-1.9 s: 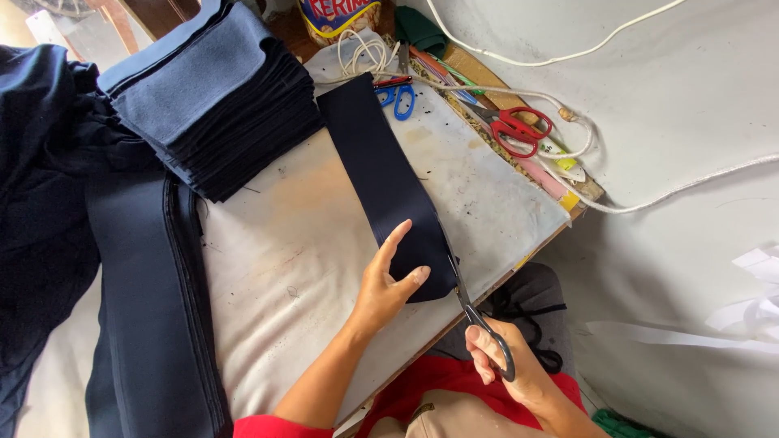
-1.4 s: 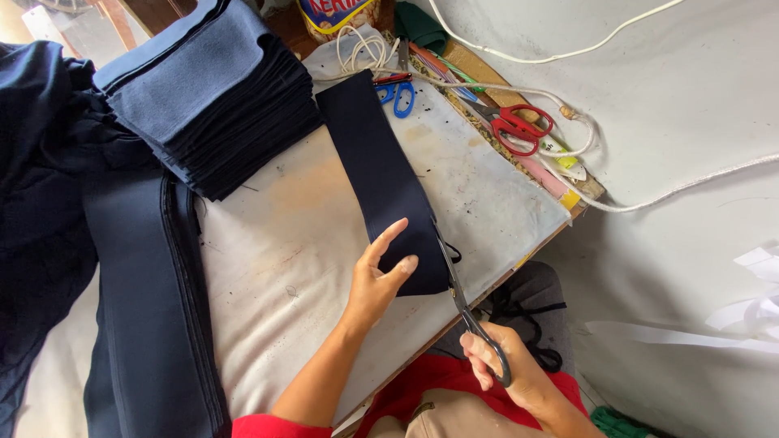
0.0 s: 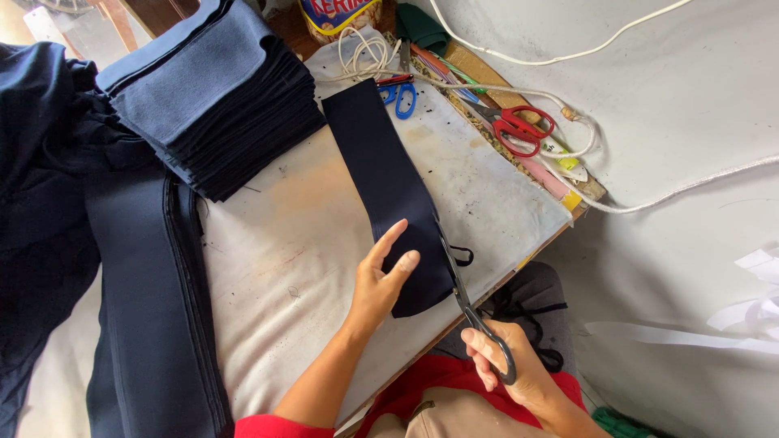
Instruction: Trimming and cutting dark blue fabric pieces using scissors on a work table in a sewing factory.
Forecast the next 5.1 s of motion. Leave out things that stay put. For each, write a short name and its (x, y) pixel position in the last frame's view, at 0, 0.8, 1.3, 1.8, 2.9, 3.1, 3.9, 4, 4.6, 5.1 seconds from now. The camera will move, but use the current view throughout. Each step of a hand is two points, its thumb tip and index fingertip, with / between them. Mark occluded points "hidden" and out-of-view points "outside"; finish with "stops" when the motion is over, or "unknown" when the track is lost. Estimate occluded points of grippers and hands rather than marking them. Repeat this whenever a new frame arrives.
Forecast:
dark blue fabric strip: (388, 197) (393, 207) (390, 210) (401, 219) (409, 227) (408, 229) (414, 238) stops
left hand: (414, 253)/(405, 222) (421, 268)/(404, 220) (405, 257)/(406, 227) (424, 275)/(408, 220) (421, 277)/(413, 223) (420, 277)/(412, 223) (422, 272)/(411, 219) (423, 274)/(412, 220) (424, 275)/(411, 222) (426, 269)/(410, 222)
right hand: (464, 333)/(475, 357) (463, 316)/(465, 344) (462, 334)/(476, 356) (473, 319)/(468, 344) (477, 320)/(468, 345) (470, 323)/(476, 351) (475, 333)/(461, 346) (475, 328)/(458, 341) (466, 322)/(476, 352) (466, 333)/(473, 358)

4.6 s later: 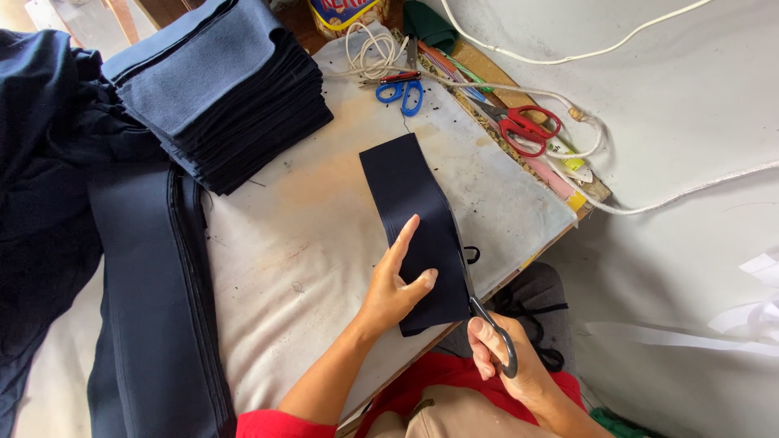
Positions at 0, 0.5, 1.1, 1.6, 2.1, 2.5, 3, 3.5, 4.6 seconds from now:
dark blue fabric strip: (420, 236) (421, 237) (420, 239) (416, 239) (417, 245) (420, 248) (420, 248) (418, 252) (419, 263)
left hand: (430, 272)/(417, 218) (432, 266)/(416, 219) (423, 269)/(409, 213) (421, 267)/(405, 213) (418, 269)/(411, 214) (422, 271)/(400, 215) (420, 270)/(400, 214) (409, 264)/(404, 213) (404, 243)/(398, 215)
right hand: (471, 320)/(479, 350) (470, 330)/(477, 356) (480, 314)/(465, 337) (468, 316)/(471, 343) (473, 320)/(466, 346) (471, 313)/(465, 342) (459, 318)/(473, 347) (469, 324)/(467, 349) (463, 332)/(473, 352)

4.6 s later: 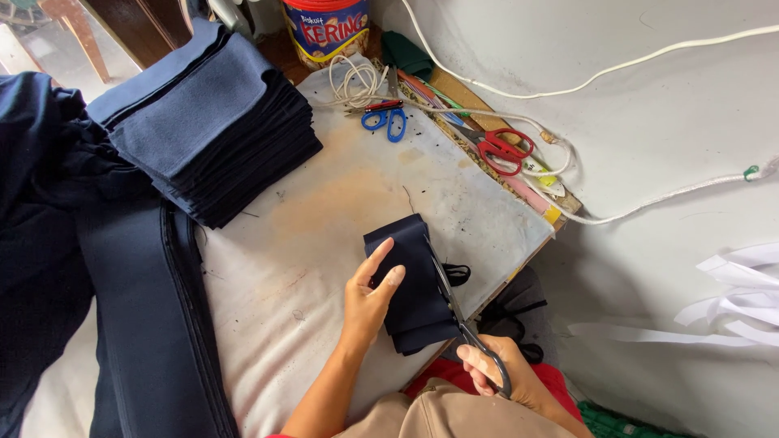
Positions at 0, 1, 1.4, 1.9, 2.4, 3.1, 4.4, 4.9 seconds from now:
large black tailor scissors: (458, 315) (454, 311) (453, 310) (452, 304) (453, 303) (460, 300) (461, 294) (488, 178)
dark blue fabric strip: (415, 286) (416, 285) (418, 284) (415, 284) (418, 283) (426, 288) (429, 289) (365, 272)
left hand: (401, 269)/(392, 241) (404, 285)/(391, 237) (409, 294)/(393, 236) (409, 291)/(387, 237) (410, 294)/(391, 237) (419, 302)/(407, 242) (420, 307)/(416, 247) (331, 246)/(279, 214)
right hand: (460, 348)/(470, 366) (455, 343)/(470, 366) (463, 340)/(458, 358) (454, 334)/(466, 358) (452, 339)/(468, 358) (459, 328)/(470, 352) (457, 317)/(473, 343) (488, 229)/(501, 207)

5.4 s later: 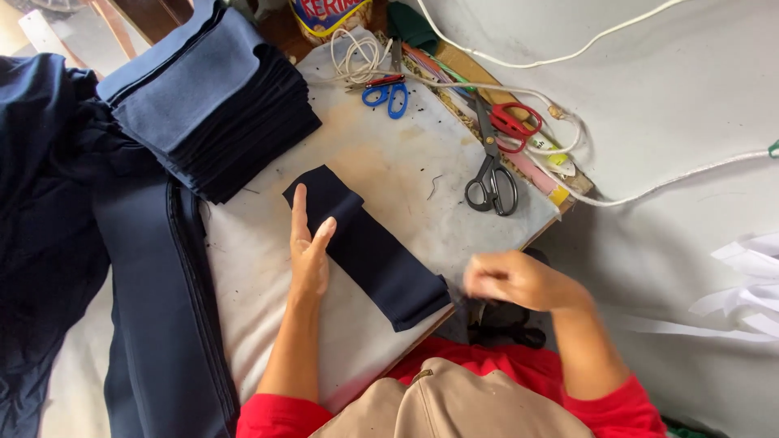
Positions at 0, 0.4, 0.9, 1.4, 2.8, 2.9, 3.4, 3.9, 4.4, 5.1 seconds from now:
dark blue fabric strip: (369, 249) (381, 243) (405, 244) (386, 253) (390, 259) (390, 261) (397, 258) (393, 261) (397, 260) (389, 267)
left hand: (334, 219)/(298, 186) (351, 197)/(322, 170) (400, 225)/(404, 221) (380, 227)/(399, 217) (385, 231)/(399, 209) (384, 232)/(398, 216) (387, 234)/(402, 222) (378, 231)/(398, 221) (379, 232)/(400, 222) (398, 249)/(401, 242)
right hand: (472, 285)/(470, 294) (450, 300)/(448, 302) (433, 216)/(432, 207) (397, 234)/(395, 234) (401, 225)/(401, 225) (408, 227)/(413, 228) (423, 226)/(435, 231) (446, 241)/(450, 238) (450, 241)/(451, 235) (406, 255)/(404, 234)

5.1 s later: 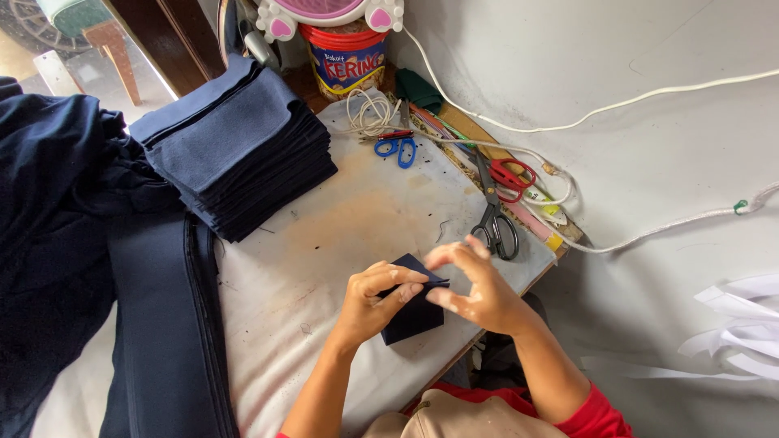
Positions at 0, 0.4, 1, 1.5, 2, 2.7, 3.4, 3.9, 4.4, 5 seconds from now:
large black tailor scissors: (491, 198) (491, 198) (491, 198) (491, 198) (491, 198) (506, 256) (481, 302) (474, 303) (473, 306) (484, 309)
dark blue fabric strip: (414, 304) (415, 262) (377, 256) (381, 265) (374, 272) (375, 272) (380, 281) stops
left hand: (422, 287)/(426, 280) (354, 241)/(355, 233) (321, 242)/(317, 229) (419, 272)/(405, 234) (422, 280)/(416, 269) (425, 275)/(420, 263) (433, 287)/(431, 280) (428, 292)/(431, 282) (425, 291)/(427, 283) (435, 289)/(431, 287)
right hand: (427, 293)/(426, 273) (437, 248)/(436, 237) (428, 244)/(442, 247) (420, 271)/(418, 255) (461, 232)/(475, 220) (519, 308)/(532, 296) (479, 359)/(503, 337) (475, 357)/(506, 327) (479, 362)/(499, 325) (483, 343)/(517, 353)

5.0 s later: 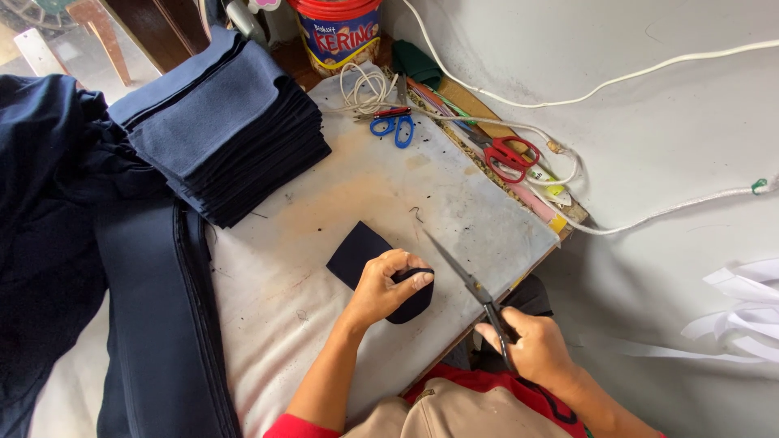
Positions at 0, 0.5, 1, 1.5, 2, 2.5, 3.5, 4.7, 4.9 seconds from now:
large black tailor scissors: (482, 296) (480, 212) (457, 206) stops
dark blue fabric strip: (376, 268) (369, 275) (363, 206) (122, 59) (176, 121) stops
left hand: (431, 277)/(428, 275) (416, 266)/(417, 259) (340, 224)/(333, 208) (369, 222)/(356, 208) (377, 220)/(359, 207) (388, 228)/(379, 209) (374, 228)/(374, 212) (142, 280)/(128, 278) (159, 286)/(105, 289)
right hand: (481, 330)/(515, 340) (499, 252)/(502, 225) (394, 166)/(395, 170) outside (228, 85)/(213, 73) (168, 377)/(126, 350) outside (294, 325)/(280, 311) (299, 328)/(288, 320)

